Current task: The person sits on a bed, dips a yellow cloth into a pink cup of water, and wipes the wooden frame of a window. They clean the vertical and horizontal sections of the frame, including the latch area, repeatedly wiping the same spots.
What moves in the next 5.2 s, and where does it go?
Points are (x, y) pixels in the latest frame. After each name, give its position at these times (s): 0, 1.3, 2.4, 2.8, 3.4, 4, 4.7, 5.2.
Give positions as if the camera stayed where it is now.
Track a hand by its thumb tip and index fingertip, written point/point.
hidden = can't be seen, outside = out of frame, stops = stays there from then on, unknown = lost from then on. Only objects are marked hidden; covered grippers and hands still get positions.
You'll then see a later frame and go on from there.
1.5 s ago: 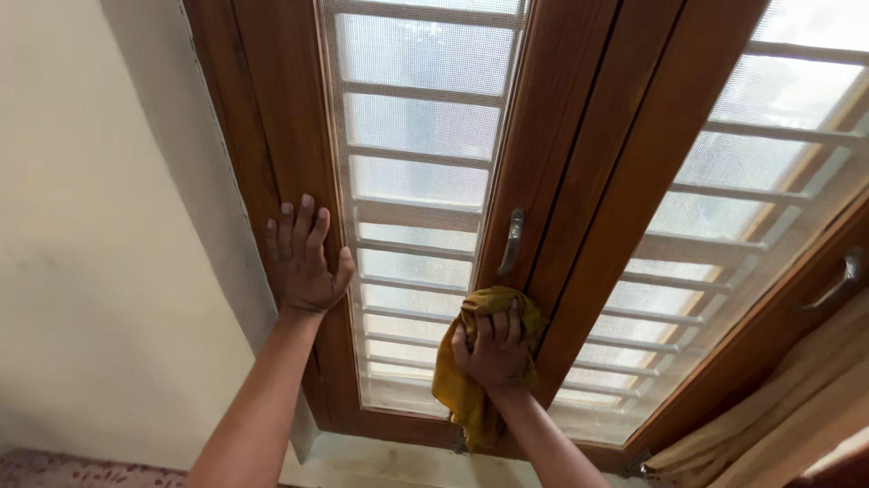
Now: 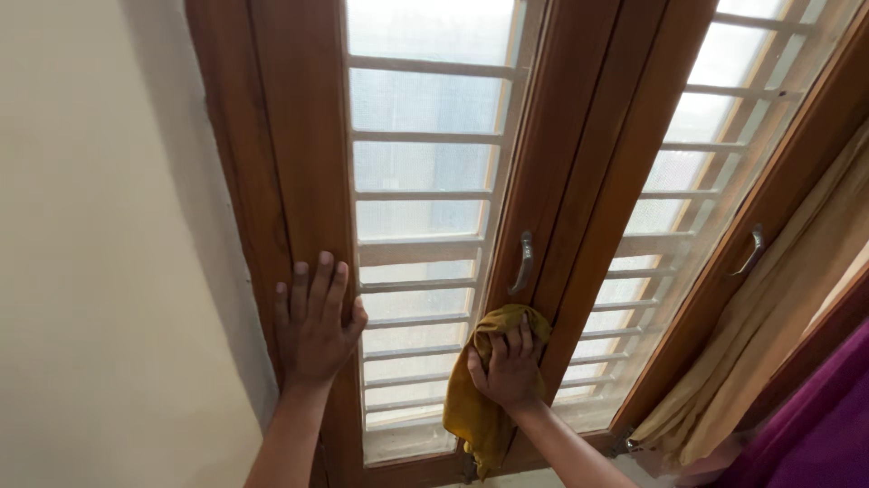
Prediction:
yellow cloth: (486, 384) (488, 387) (486, 389) (479, 387) (505, 306) (519, 241) (496, 241) (535, 160)
left hand: (355, 296)/(341, 263) (349, 300)/(330, 270) (347, 289)/(334, 249) (331, 187)/(313, 132) (330, 192)/(315, 139) (329, 187)/(312, 130) (291, 85)/(258, 3) (298, 90)/(265, 6)
right hand: (473, 348)/(494, 328) (470, 354)/(487, 333) (472, 357)/(488, 337) (476, 342)/(505, 318) (509, 219)/(534, 181) (525, 138)/(554, 86) (509, 167)/(529, 120) (556, 17)/outside

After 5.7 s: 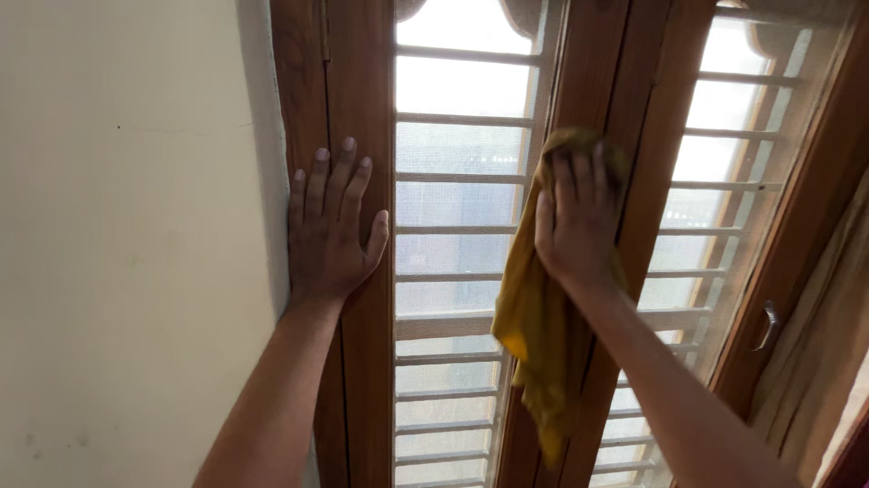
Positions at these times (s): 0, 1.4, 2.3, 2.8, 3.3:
yellow cloth: (549, 282) (566, 140) (552, 129) (554, 171) (562, 241)
left hand: (379, 210)/(366, 161) (378, 185)/(366, 133) (368, 58)/outside (370, 71)/(357, 5) (375, 79)/(359, 15)
right hand: (547, 195)/(558, 154) (578, 14)/outside (581, 6)/outside (571, 72)/(605, 24) (564, 160)/(591, 119)

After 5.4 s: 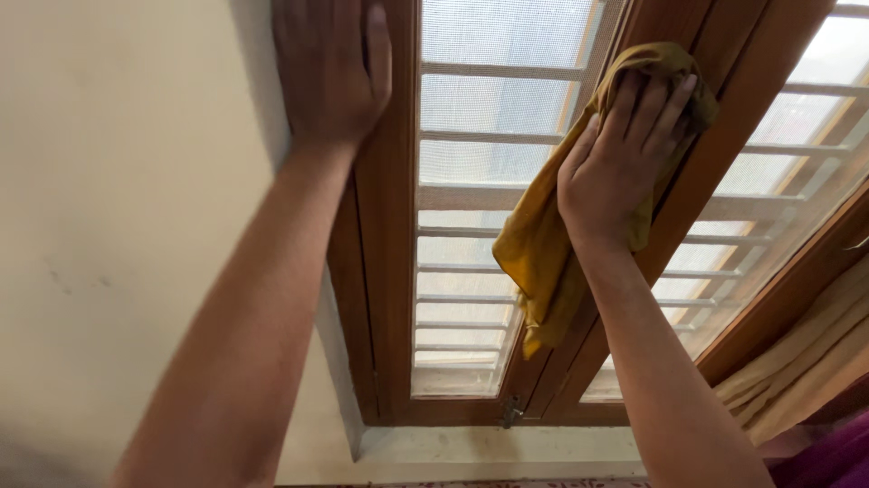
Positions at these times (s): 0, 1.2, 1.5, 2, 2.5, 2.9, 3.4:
yellow cloth: (577, 197) (551, 293) (547, 301) (564, 317) (584, 312) (568, 304) (570, 317)
left hand: (374, 12)/outside (370, 84)/(364, 14) (365, 81)/(361, 11) (368, 80)/(362, 10) stops
right hand: (600, 120)/(634, 72) (571, 220)/(591, 203) (572, 230)/(593, 216) (596, 245)/(614, 233) (612, 240)/(623, 217) (598, 254)/(619, 238) (589, 248)/(618, 232)

